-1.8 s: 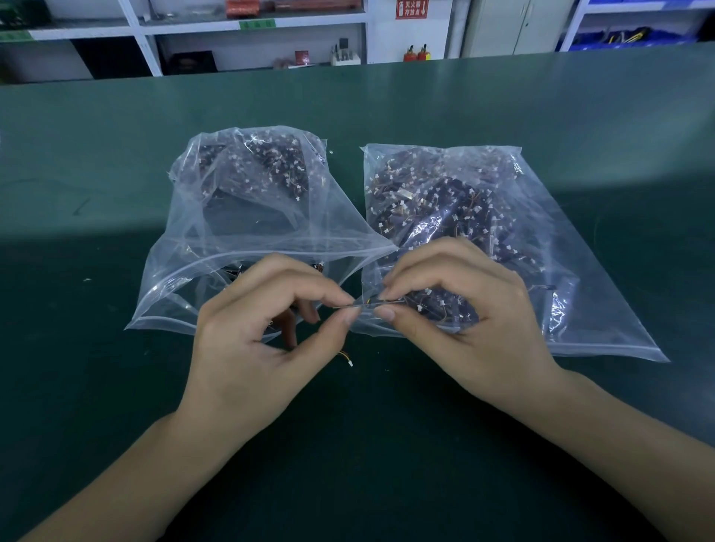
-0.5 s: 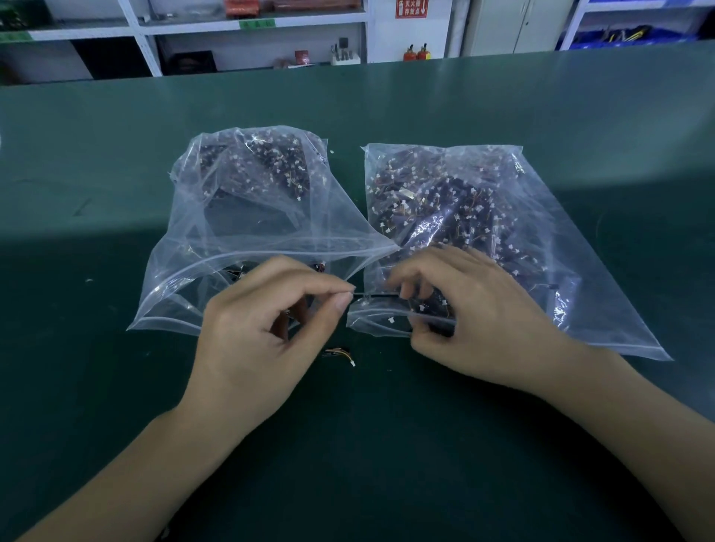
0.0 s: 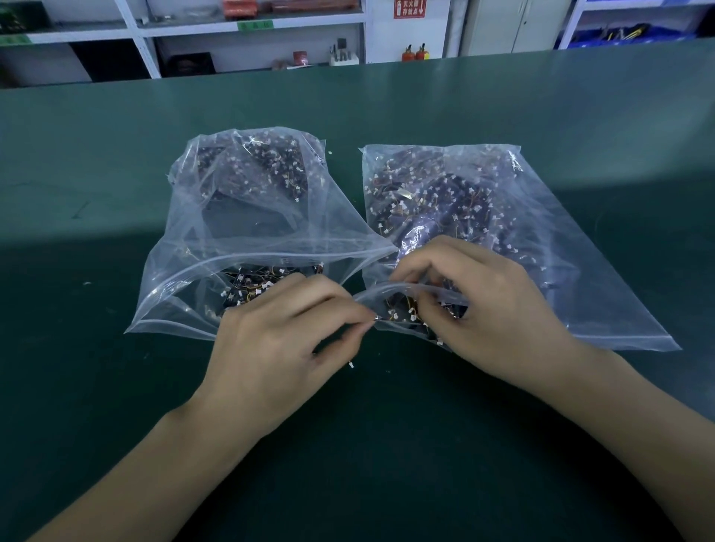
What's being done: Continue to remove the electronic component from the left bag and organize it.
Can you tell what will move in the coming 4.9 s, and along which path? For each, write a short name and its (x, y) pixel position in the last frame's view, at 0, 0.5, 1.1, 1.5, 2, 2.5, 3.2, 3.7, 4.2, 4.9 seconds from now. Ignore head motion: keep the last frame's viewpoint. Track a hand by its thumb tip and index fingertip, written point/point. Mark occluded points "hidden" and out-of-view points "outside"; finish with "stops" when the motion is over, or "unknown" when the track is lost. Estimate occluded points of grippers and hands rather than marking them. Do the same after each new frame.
small black wired component: (351, 364) (347, 362) (342, 360) (335, 354) (357, 331) (358, 312) (368, 315) (370, 319) (370, 321) (375, 315)
left hand: (354, 307)/(357, 315) (360, 324)/(361, 334) (348, 357)/(329, 344) (348, 354)/(343, 357) (367, 326)/(366, 319) (365, 317)/(356, 297) (349, 310)/(355, 328) (350, 314)/(354, 331) (349, 315)/(353, 334) (347, 306)/(354, 298)
right hand: (425, 292)/(402, 279) (414, 311)/(391, 305) (410, 320)/(394, 304) (378, 327)/(385, 309) (379, 310)/(388, 331) (383, 307)/(385, 313) (381, 315)/(388, 319) (381, 318)/(386, 324) (380, 320)/(387, 325) (407, 313)/(392, 288)

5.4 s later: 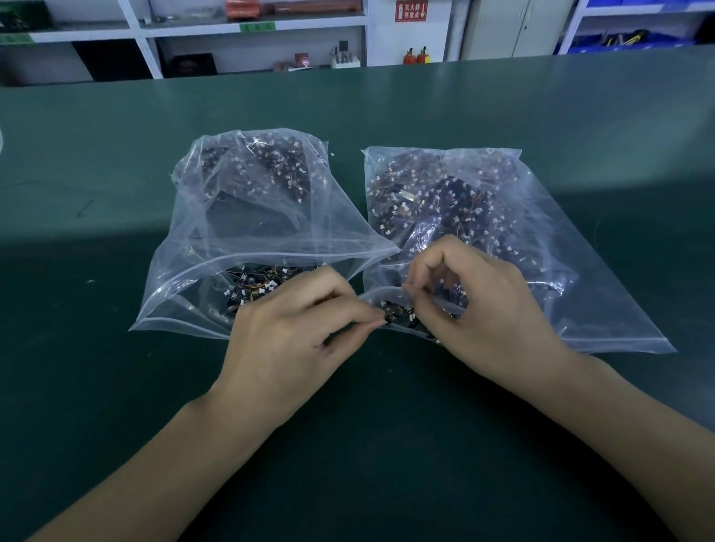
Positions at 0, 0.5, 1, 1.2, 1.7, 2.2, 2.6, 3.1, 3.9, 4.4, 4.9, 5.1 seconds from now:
small black wired component: hidden hidden hidden hidden (312, 276) (375, 304) (375, 304) (376, 307) (375, 311) (371, 295) (376, 320) (380, 323)
left hand: (368, 306)/(368, 311) (368, 327)/(379, 320) (293, 298)/(275, 293) (289, 295)/(273, 295) (287, 273)/(286, 286) (346, 305)/(346, 304) (349, 303)/(346, 303) (348, 304)/(345, 311) (352, 312)/(347, 318) (333, 289)/(339, 291) (343, 308)/(346, 316) (353, 315)/(356, 324)
right hand: (415, 294)/(419, 288) (412, 310)/(408, 306) (401, 319)/(400, 312) (401, 318)/(400, 313) (400, 313)/(394, 303) (387, 304)/(393, 300) (389, 305)/(393, 299) (385, 307)/(392, 304) (384, 310)/(390, 307) (393, 335)/(378, 245) (408, 324)/(374, 257) (408, 315)/(378, 252)

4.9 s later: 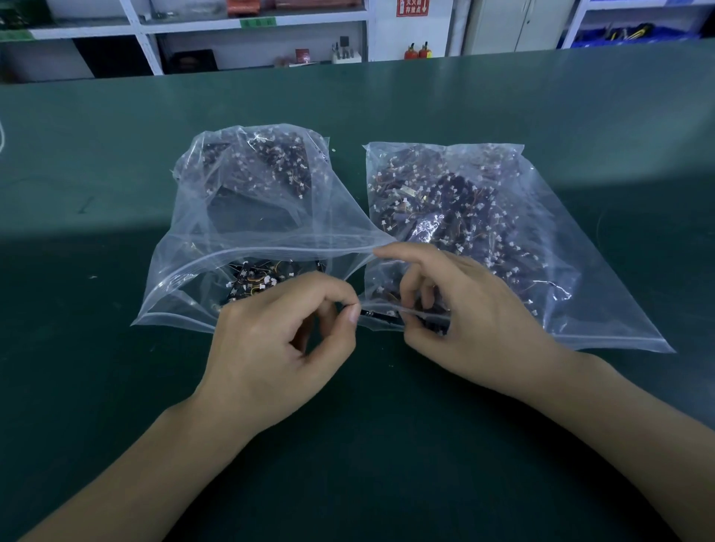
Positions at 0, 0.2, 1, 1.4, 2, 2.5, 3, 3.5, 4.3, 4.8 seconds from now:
small black wired component: hidden hidden hidden hidden hidden hidden (323, 280) (375, 301) (368, 321) (374, 298)
left hand: (345, 303)/(348, 312) (355, 310)/(358, 319) (354, 318)/(349, 334) (388, 329)/(371, 338) (319, 292)/(294, 306) (323, 286)/(291, 299) (323, 284)/(301, 300) (361, 300)/(358, 308) (361, 300)/(358, 336) (364, 308)/(354, 308)
right hand: (410, 320)/(376, 252) (410, 311)/(379, 247) (412, 306)/(378, 284) (405, 325)/(371, 301) (396, 325)/(377, 304) (378, 334)/(376, 304) (381, 320)/(379, 295) (383, 312)/(382, 297) (381, 313)/(378, 310) (400, 292)/(402, 289)

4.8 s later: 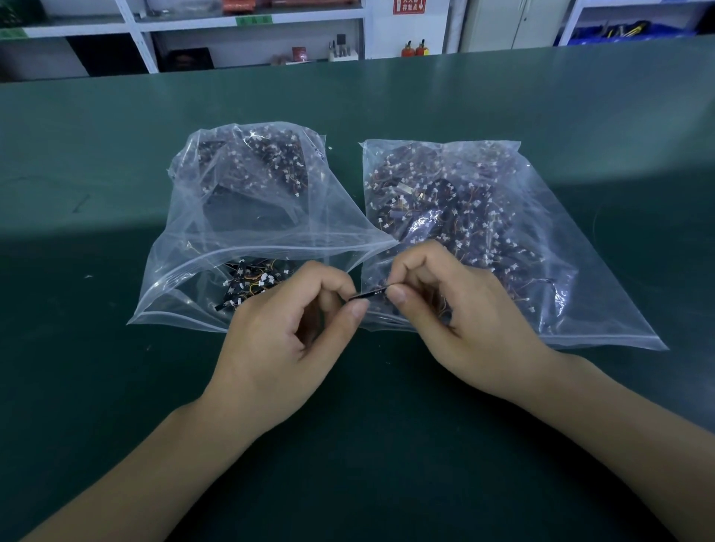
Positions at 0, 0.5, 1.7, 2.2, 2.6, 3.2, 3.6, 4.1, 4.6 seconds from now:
small black wired component: (370, 294) (370, 295) (369, 298) (356, 279) (380, 311) (389, 320) hidden hidden hidden
left hand: (360, 304)/(349, 304) (350, 298)/(348, 302) (350, 300)/(348, 305) (335, 286)/(332, 289) (351, 306)/(351, 314) (370, 318)/(371, 323) (353, 306)/(341, 324) (317, 293)/(282, 287) (300, 297)/(284, 294)
right hand: (396, 288)/(398, 285) (391, 294)/(393, 291) (391, 297)/(393, 294) (395, 332)/(385, 287) (410, 304)/(397, 274) (408, 308)/(389, 287) (395, 321)/(385, 295) (385, 321)/(387, 306) (384, 321)/(388, 307)

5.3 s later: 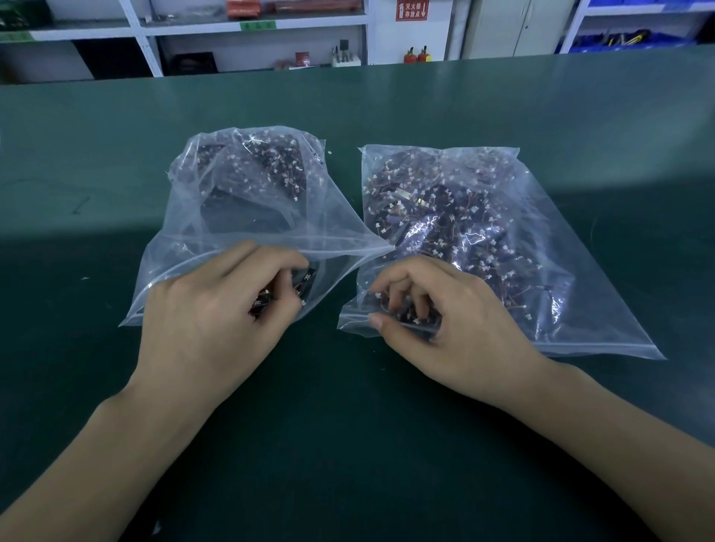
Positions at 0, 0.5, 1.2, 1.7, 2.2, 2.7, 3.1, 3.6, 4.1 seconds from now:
small black wired component: (268, 295) (362, 299) (371, 299) (371, 300) (370, 300) (365, 286) (375, 302) hidden hidden
left hand: (271, 265)/(290, 264) (336, 299)/(350, 280) (348, 304)/(344, 309) (350, 308)/(343, 313) (351, 307)/(344, 313) (332, 290)/(339, 281) (336, 301)/(345, 293) (356, 308)/(360, 317) (308, 281)/(297, 306)
right hand: (380, 316)/(380, 293) (378, 305)/(374, 295) (375, 312)/(381, 307) (375, 310)/(379, 309) (372, 307)/(378, 306) (381, 336)/(371, 275) (413, 301)/(390, 270) (410, 305)/(386, 281) (409, 319)/(383, 303)

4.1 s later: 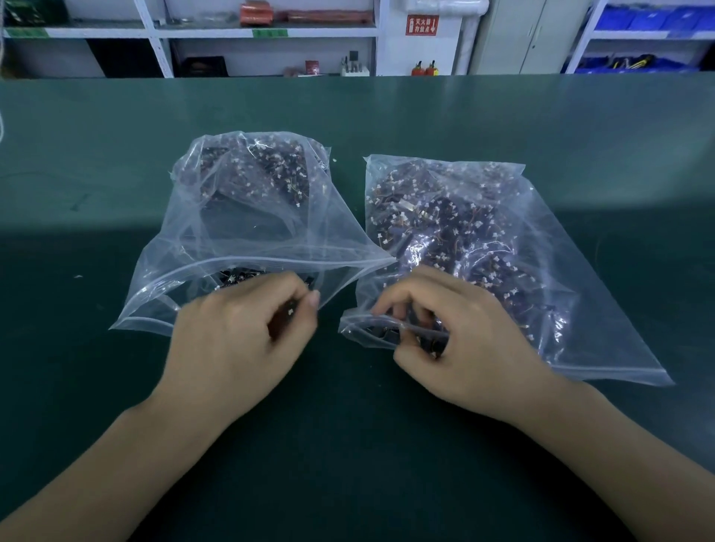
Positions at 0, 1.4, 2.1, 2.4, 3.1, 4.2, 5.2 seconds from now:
small black wired component: hidden hidden (335, 370) (335, 370) (335, 370) hidden (320, 362)
left hand: (306, 292)/(294, 316) (340, 325)/(338, 333) (337, 319)/(337, 320) (341, 321)/(339, 322) (342, 324)/(340, 326) (355, 316)/(353, 331) (358, 371)/(337, 368)
right hand: (408, 336)/(382, 318) (375, 324)/(370, 315) (376, 323)/(388, 315) (377, 324)/(386, 320) (374, 326)/(387, 323) (403, 324)/(385, 308) (403, 329)/(380, 316)

